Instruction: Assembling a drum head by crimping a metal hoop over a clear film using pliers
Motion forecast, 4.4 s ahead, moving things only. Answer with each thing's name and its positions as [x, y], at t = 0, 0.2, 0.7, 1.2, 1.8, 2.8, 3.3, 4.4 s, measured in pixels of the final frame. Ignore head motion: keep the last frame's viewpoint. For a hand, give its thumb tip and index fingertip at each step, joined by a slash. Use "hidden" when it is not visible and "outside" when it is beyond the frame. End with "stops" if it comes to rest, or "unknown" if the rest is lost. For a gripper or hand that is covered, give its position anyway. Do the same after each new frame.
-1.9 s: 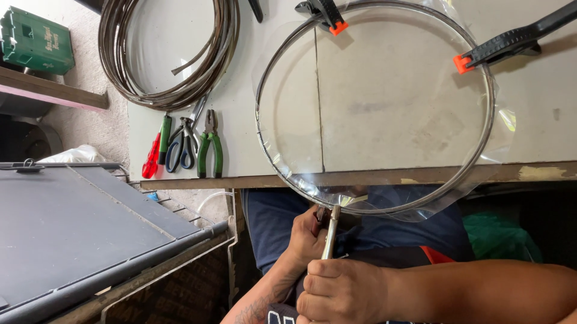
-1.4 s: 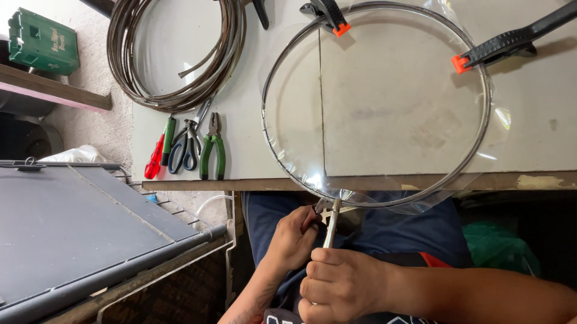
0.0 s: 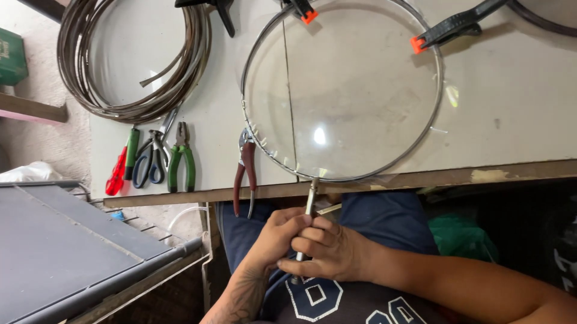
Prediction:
metal hoop with clamped clear film: [343, 86] [336, 83] [337, 85] [337, 84] [338, 84] [354, 98] [360, 96] [369, 84]
silver locking pliers: [307, 221] [293, 223] [270, 236] [306, 256] [265, 236] [215, 162] stops
maroon-handled slip-joint pliers: [246, 167] [246, 167] [246, 167] [246, 167] [246, 167] [249, 163] [237, 186] [246, 209]
left hand: [310, 217]/[316, 226] [295, 210]/[311, 216] [265, 242]/[297, 230] [298, 295]/[314, 246] [272, 274]/[264, 214] [263, 194]/[246, 174] [241, 220]/[238, 209] [255, 234]/[257, 229]
right hand: [296, 255]/[281, 264] [331, 240]/[318, 236] [364, 178]/[351, 193] [359, 173]/[345, 184] [357, 172]/[342, 185] [470, 87]/[483, 78] [440, 98]/[451, 72] [478, 116]/[478, 113]

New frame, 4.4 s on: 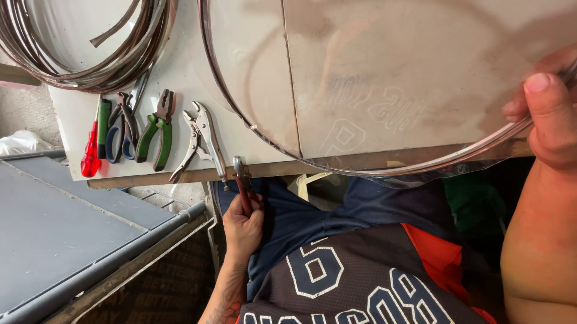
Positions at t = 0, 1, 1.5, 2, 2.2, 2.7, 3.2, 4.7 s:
metal hoop with clamped clear film: [392, 31] [401, 52] [396, 61] [392, 65] [391, 67] [389, 75] [390, 78] [396, 84]
maroon-handled slip-joint pliers: [243, 187] [297, 202] [298, 206] [296, 205] [296, 207] [299, 213] [302, 217] [303, 219]
left hand: [254, 214]/[257, 209] [300, 224]/[313, 213] [302, 229]/[323, 208] [300, 217]/[308, 220] [296, 216]/[292, 214] [301, 221]/[306, 217] [300, 222]/[299, 225] [311, 221]/[320, 208]
right hand: [539, 76]/[536, 70] [523, 56]/[559, 7] [532, 65]/[528, 70] [531, 70]/[549, 28] [529, 70]/[546, 31] [525, 76]/[543, 29] [525, 74]/[542, 32] [530, 76]/[542, 41]

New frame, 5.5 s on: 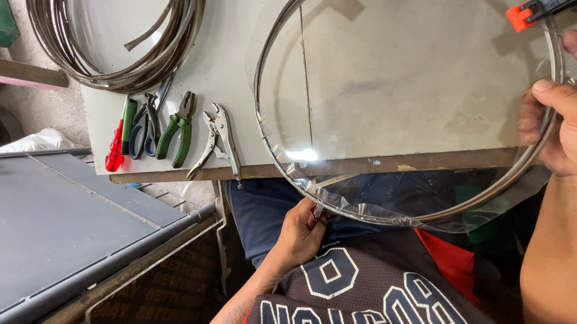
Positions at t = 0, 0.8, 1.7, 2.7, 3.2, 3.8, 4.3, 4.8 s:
metal hoop with clamped clear film: [408, 92] [406, 99] [406, 86] [393, 49] [393, 53] [396, 66] [386, 64] [371, 61]
maroon-handled slip-joint pliers: [315, 218] [315, 222] [306, 210] [322, 188] [315, 191] [307, 197] [320, 200] [298, 189]
left hand: [318, 217]/[317, 223] [315, 232]/[320, 227] [309, 221]/[319, 217] [325, 204]/[333, 192] [318, 207]/[324, 198] [316, 206]/[320, 206] [328, 208]/[319, 213] [303, 205]/[319, 193]
right hand: [541, 87]/[545, 61] [546, 84]/[556, 45] [560, 72]/[570, 30] [528, 94]/[545, 48] [540, 92]/[552, 47] [552, 92]/[552, 47] [531, 100]/[539, 61] [480, 134]/[476, 115]

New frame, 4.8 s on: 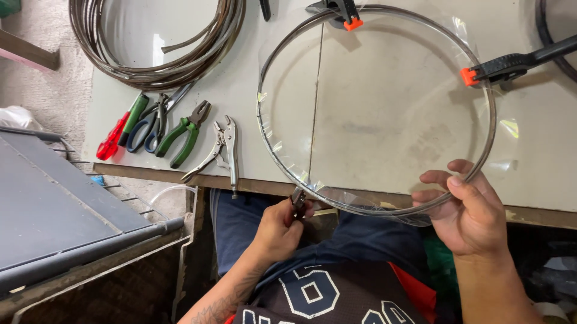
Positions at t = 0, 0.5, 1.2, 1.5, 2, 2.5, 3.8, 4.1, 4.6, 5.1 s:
metal hoop with clamped clear film: [377, 110] [370, 113] [368, 109] [384, 97] [379, 97] [379, 97] [379, 97] [379, 97] [380, 97] [387, 100]
maroon-handled slip-joint pliers: [296, 205] [302, 213] [297, 208] [300, 213] [268, 155] [265, 150] stops
left hand: [294, 223]/[310, 215] [302, 226]/[318, 210] [299, 221]/[307, 219] [298, 234]/[299, 224] [279, 190]/[260, 165] [361, 274]/[356, 210] [276, 229]/[325, 199] [293, 233]/[328, 205] [280, 189]/[271, 175] [254, 184]/[206, 155]
right hand: [451, 184]/[449, 169] [437, 191]/[436, 181] [431, 186]/[429, 176] [446, 169]/[446, 162] [442, 182]/[463, 164] [360, 241]/[337, 206] [332, 219]/[340, 202] [342, 222]/[340, 209] [395, 182]/[370, 196] [397, 193]/[386, 205]

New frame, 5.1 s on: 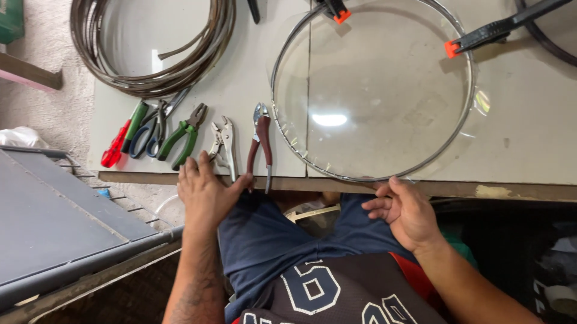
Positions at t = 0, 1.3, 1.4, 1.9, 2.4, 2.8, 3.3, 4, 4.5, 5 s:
silver locking pliers: [222, 147] [226, 149] [225, 151] [222, 156] [205, 163] [234, 166] [219, 148] [234, 187] [275, 229] [286, 229]
left hand: [251, 180]/[204, 155] [261, 190]/[202, 157] [250, 190]/[203, 158] [238, 200]/[198, 159] [225, 204]/[189, 169] [260, 204]/[253, 181] [250, 187]/[247, 156] [238, 233]/[260, 173] [251, 264]/[291, 238] [285, 289]/[310, 222]
right hand: [392, 179]/[382, 192] [364, 179]/[368, 182] [362, 177]/[368, 181] [362, 175]/[367, 180] [363, 175]/[368, 180] [362, 178]/[368, 182] [362, 177]/[367, 182] [363, 177]/[367, 181] [363, 177]/[369, 181] [358, 174]/[368, 179]

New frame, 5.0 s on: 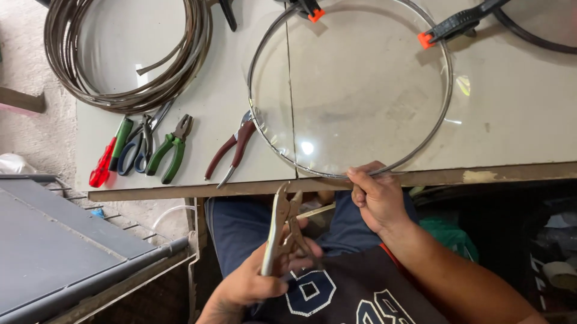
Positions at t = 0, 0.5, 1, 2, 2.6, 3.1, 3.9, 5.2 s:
metal hoop with clamped clear film: [350, 84] [340, 84] [332, 83] [337, 83] [328, 86] [329, 88] [324, 88] [321, 89]
silver locking pliers: [281, 230] [311, 221] [304, 220] [313, 219] [293, 221] [314, 217] [313, 216] [309, 218]
left hand: [285, 290]/[305, 222] [313, 261]/[320, 205] [310, 259]/[317, 218] [316, 260]/[318, 206] [318, 260]/[304, 201] [317, 259]/[320, 208] [313, 254]/[319, 224] [313, 256]/[318, 226]
right hand: [349, 171]/[359, 175] [338, 167]/[348, 175] [328, 177]/[336, 172] [340, 160]/[350, 172] [318, 178]/[333, 176] [322, 168]/[338, 177] [320, 167]/[320, 177] [322, 181]/[319, 178]

